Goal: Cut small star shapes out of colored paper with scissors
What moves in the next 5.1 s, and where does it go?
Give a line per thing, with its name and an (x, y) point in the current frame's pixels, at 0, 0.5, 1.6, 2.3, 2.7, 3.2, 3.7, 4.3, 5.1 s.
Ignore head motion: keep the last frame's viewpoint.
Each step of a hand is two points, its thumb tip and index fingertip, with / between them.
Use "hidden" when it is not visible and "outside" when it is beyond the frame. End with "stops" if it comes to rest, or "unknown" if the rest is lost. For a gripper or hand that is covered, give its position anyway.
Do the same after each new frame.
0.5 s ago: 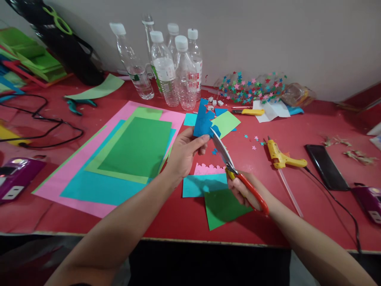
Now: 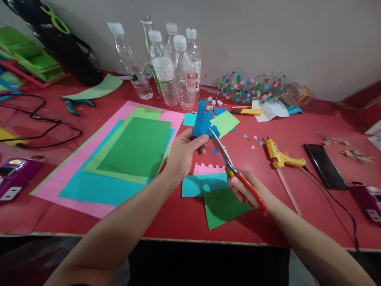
dark blue paper with star cutouts: (204, 120) (203, 120) (203, 120) (205, 117) (208, 120) (214, 127) (217, 127) (216, 131) (215, 135)
left hand: (208, 137)/(205, 138) (209, 136)/(207, 137) (209, 136)/(208, 137) (201, 131)/(200, 137) (201, 131)/(198, 138) (203, 135)/(200, 143) (207, 135)/(206, 139) (204, 135)/(201, 138) (202, 133)/(200, 139)

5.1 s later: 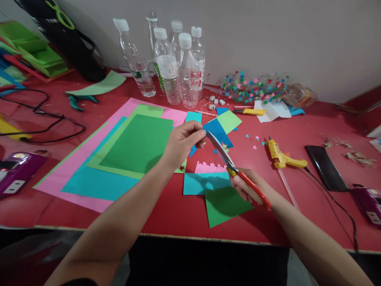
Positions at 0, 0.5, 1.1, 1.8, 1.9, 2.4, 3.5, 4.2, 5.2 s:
dark blue paper with star cutouts: (218, 133) (218, 134) (218, 134) (219, 134) (219, 133) (220, 130) (217, 124) (220, 127) (220, 132)

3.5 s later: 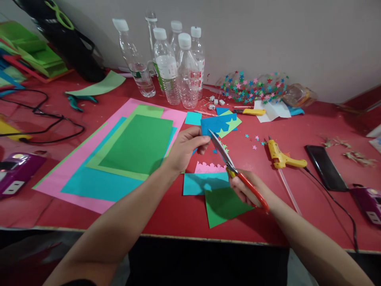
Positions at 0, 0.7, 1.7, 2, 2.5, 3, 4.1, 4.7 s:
dark blue paper with star cutouts: (217, 125) (219, 127) (219, 133) (217, 134) (214, 136) (212, 137) (208, 139) (208, 139)
left hand: (209, 138)/(205, 144) (207, 137)/(203, 144) (207, 132)/(204, 134) (207, 131)/(203, 133) (206, 133)/(202, 133) (205, 135)/(201, 135) stops

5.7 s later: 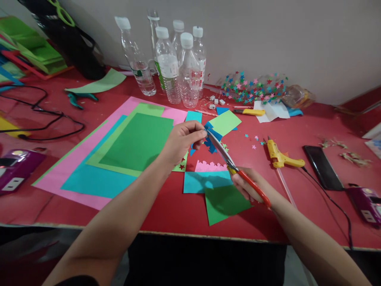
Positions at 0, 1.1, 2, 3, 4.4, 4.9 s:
red-handled scissors: (234, 168) (234, 168) (232, 167) (259, 145) (242, 154) (252, 151)
dark blue paper with star cutouts: (211, 138) (218, 137) (220, 138) (242, 150) (227, 166) (228, 165)
small blue paper star: hidden hidden (210, 131) (213, 144) hidden hidden
left hand: (208, 133)/(203, 136) (210, 135)/(206, 137) (212, 136)/(207, 137) (213, 143)/(213, 147) (231, 166)/(227, 153) (236, 167)/(233, 165)
right hand: (229, 175)/(239, 186) (228, 174)/(237, 184) (226, 174)/(233, 184) (244, 153)/(246, 160) (234, 164)/(239, 169) (237, 160)/(239, 166)

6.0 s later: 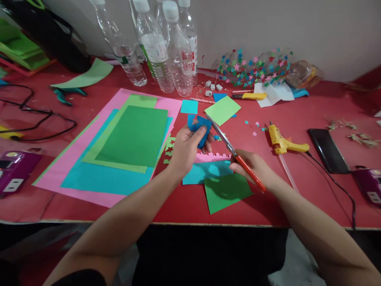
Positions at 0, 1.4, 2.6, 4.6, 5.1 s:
red-handled scissors: (235, 154) (234, 157) (233, 156) (242, 145) (249, 140)
dark blue paper with star cutouts: (200, 129) (198, 129) (198, 129) (221, 165) (228, 153)
left hand: (207, 126)/(209, 136) (205, 126)/(205, 139) (200, 123)/(197, 126) (227, 159)/(221, 160) (230, 161)/(226, 157)
right hand: (225, 166)/(235, 167) (227, 165)/(238, 172) (228, 164)/(239, 170) (230, 159)/(236, 165) (235, 154)/(243, 160)

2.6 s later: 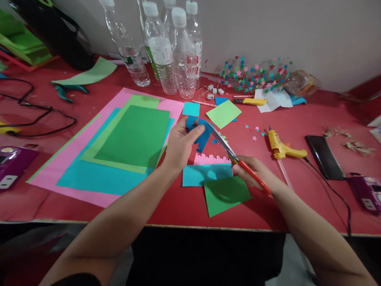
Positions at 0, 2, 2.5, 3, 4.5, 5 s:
red-handled scissors: (235, 159) (244, 149) (250, 144) (253, 144) (232, 161) (232, 161)
dark blue paper with star cutouts: (201, 131) (222, 168) (229, 156) (224, 145) (198, 119) (198, 119)
left hand: (204, 126)/(200, 129) (228, 162)/(222, 163) (231, 164)/(227, 160) (231, 154)/(229, 164) (204, 130)/(208, 139) (205, 129)/(209, 139)
right hand: (229, 167)/(240, 174) (231, 162)/(236, 168) (236, 158)/(243, 164) (242, 154)/(243, 166) (231, 171)/(234, 180) (231, 170)/(237, 179)

